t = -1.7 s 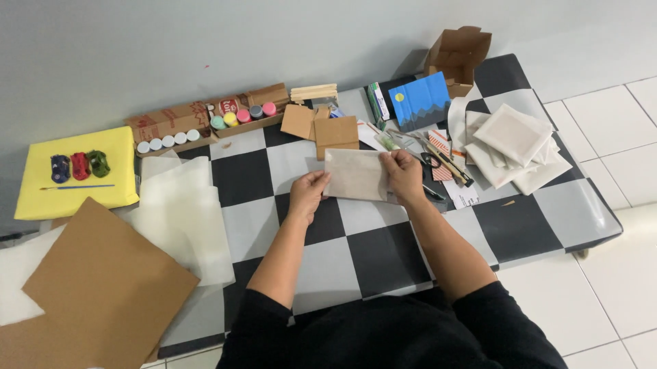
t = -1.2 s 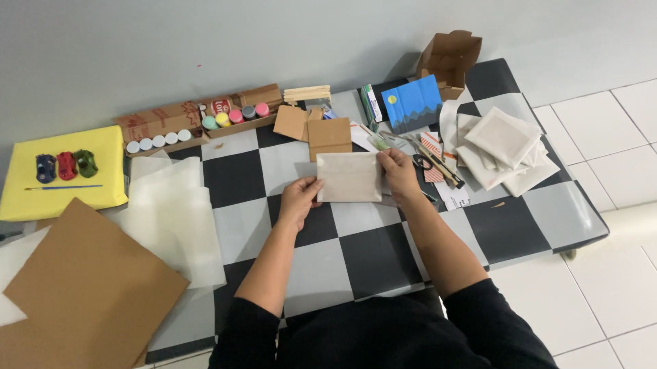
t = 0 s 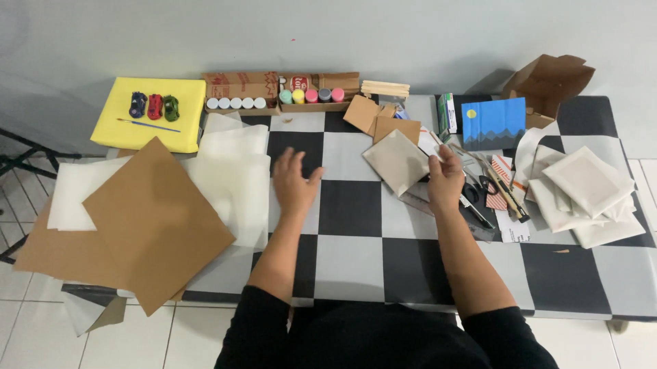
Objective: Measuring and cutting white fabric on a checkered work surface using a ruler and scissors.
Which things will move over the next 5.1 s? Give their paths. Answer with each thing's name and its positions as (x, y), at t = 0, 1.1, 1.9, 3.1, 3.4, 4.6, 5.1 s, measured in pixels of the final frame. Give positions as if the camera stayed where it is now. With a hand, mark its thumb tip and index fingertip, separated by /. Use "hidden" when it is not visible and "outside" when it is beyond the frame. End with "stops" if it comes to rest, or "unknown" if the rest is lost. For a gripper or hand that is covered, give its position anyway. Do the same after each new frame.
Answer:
translucent white fabric strip: (242, 202) (264, 210) (286, 214) (317, 215) (320, 205) stops
left hand: (320, 168)/(301, 154) (311, 196)/(301, 170) (299, 202)/(292, 186) (320, 206)/(308, 181) (319, 204)/(310, 184) (184, 142)/(176, 130) (188, 144)/(178, 132)
right hand: (433, 157)/(442, 147) (388, 189)/(389, 177) (316, 224)/(318, 196) (388, 226)/(386, 202) (378, 219)/(379, 198) (182, 133)/(173, 114) (189, 128)/(188, 121)

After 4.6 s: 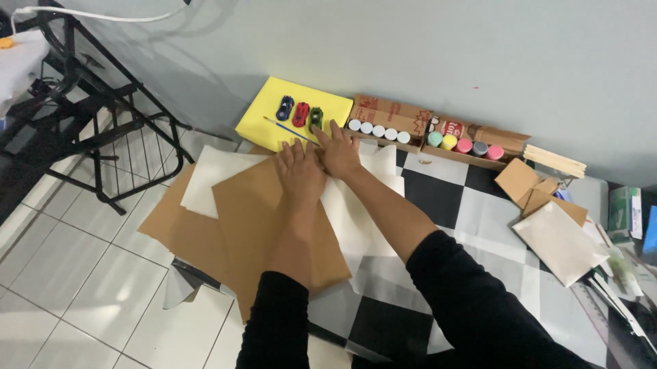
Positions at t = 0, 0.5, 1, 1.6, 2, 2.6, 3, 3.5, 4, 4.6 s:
translucent white fabric strip: (452, 264) (452, 264) (452, 264) (452, 264) (452, 264) (452, 264) (452, 264) (452, 264) (432, 282) (444, 281)
green toy car: (315, 119) (320, 120) (355, 176) (555, 324) outside outside outside outside hidden hidden
left hand: (316, 158)/(309, 143) (314, 158)/(307, 143) (353, 192)/(344, 160) (522, 331)/(539, 297) outside/(651, 354) outside (596, 340)/(602, 303) (487, 268)/(475, 238) (425, 265)/(424, 247) (375, 241)/(355, 221)
right hand: (317, 148)/(313, 127) (316, 141)/(315, 133) (358, 182)/(358, 179) (551, 328)/(547, 314) outside outside outside (529, 280)/(533, 257) (431, 247)/(426, 226) (379, 230)/(374, 213)

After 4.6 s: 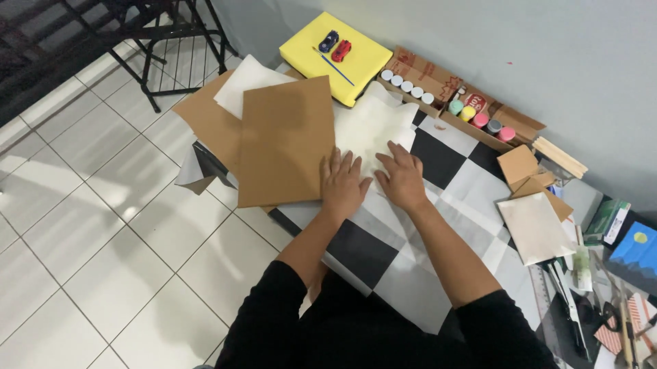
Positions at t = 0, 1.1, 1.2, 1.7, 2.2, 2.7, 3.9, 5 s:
left hand: (371, 178)/(359, 158) (410, 210)/(402, 178) (407, 209)/(400, 176) (401, 202)/(396, 169) (403, 212)/(400, 176) (408, 208)/(398, 172) (410, 199)/(412, 180) (388, 172)/(382, 153)
right hand: (378, 172)/(378, 157) (421, 184)/(418, 172) (425, 186)/(424, 176) (426, 191)/(426, 186) (407, 185)/(405, 174) (403, 184)/(400, 170) (413, 197)/(412, 182) (398, 176)/(397, 162)

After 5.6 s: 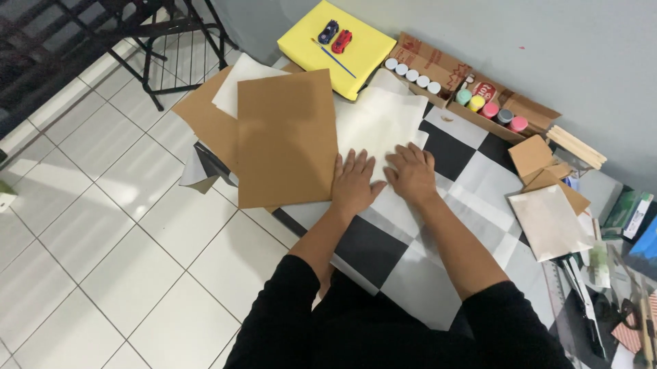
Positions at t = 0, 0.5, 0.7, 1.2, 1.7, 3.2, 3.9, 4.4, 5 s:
small white fabric-covered board: (549, 222) (549, 222) (549, 222) (549, 222) (547, 214) (454, 233) stops
translucent white fabric strip: (426, 210) (429, 211) (432, 217) (429, 226) (435, 221) stops
left hand: (386, 181)/(373, 159) (402, 187)/(402, 167) (426, 208)/(429, 184) (443, 248)/(450, 209) (442, 226)/(447, 199) (432, 249)/(448, 211) (432, 232)/(444, 199) (431, 242)/(447, 215) (432, 240)/(448, 213)
right hand: (387, 170)/(388, 158) (406, 175)/(401, 161) (429, 199)/(428, 180) (471, 241)/(473, 229) (520, 240)/(560, 214) (475, 262)/(500, 231) (456, 258)/(468, 231) (510, 255)/(503, 237) (483, 249)/(499, 236)

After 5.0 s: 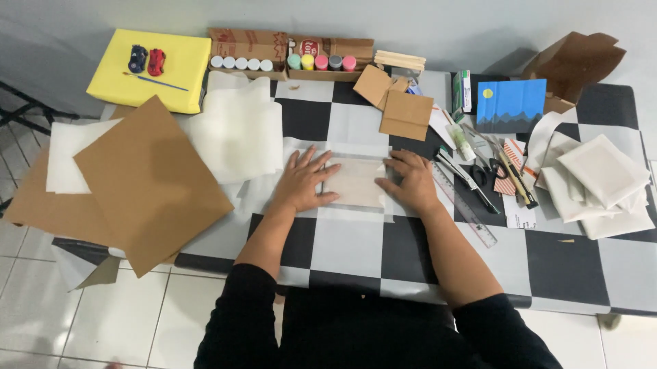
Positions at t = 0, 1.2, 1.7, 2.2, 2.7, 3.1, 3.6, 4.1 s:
left hand: (337, 198)/(340, 168) (337, 197)/(339, 165) (341, 198)/(344, 167) (338, 197)/(342, 166) (338, 196)/(341, 164) (339, 197)/(341, 164) (340, 196)/(341, 165) (355, 187)/(353, 164)
right hand: (379, 181)/(386, 163) (407, 165)/(399, 156) (408, 179)/(398, 175) (404, 184)/(395, 179) (404, 182)/(395, 176) (405, 180)/(398, 172) (400, 182)/(397, 171) (374, 196)/(374, 180)

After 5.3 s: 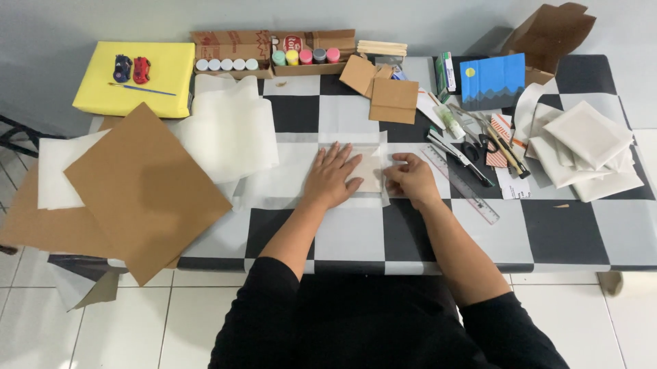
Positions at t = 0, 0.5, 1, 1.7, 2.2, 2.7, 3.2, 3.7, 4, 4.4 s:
left hand: (362, 179)/(360, 158) (364, 180)/(361, 157) (364, 183)/(375, 159) (377, 181)/(373, 160) (378, 185)/(373, 160) (379, 189)/(375, 160) (378, 190)/(366, 152) (378, 188)/(370, 157) (371, 186)/(363, 154) (327, 170)/(317, 150)
right hand: (386, 173)/(393, 159) (376, 186)/(373, 179) (376, 188)/(368, 180) (377, 177)/(375, 147) (378, 182)/(375, 147) (379, 188)/(374, 147) (381, 189)/(376, 149) (380, 179)/(375, 148) (373, 176)/(371, 160) (369, 180)/(368, 163)

